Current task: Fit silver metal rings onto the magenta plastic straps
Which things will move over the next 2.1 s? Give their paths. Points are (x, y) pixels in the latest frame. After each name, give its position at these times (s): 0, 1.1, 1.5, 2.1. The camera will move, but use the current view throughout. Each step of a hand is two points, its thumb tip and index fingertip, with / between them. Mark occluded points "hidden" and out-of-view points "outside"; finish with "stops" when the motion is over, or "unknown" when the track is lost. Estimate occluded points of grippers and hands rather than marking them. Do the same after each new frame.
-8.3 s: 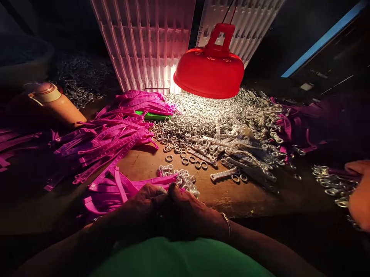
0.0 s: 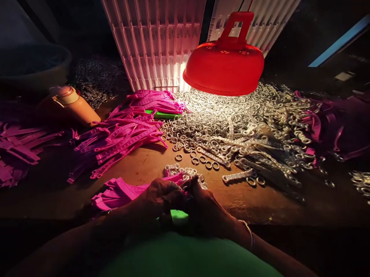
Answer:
magenta plastic strap: (173, 185) (159, 203) stops
silver metal ring: (187, 186) (196, 208) stops
left hand: (187, 193)/(183, 204) (168, 171)/(169, 174) unknown
right hand: (180, 212)/(180, 190) (235, 159)/(227, 148) unknown

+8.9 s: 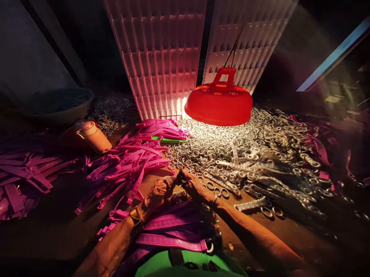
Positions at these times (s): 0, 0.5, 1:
right hand: (182, 182)/(183, 181) (185, 184)/(183, 184) (182, 190)/(179, 193)

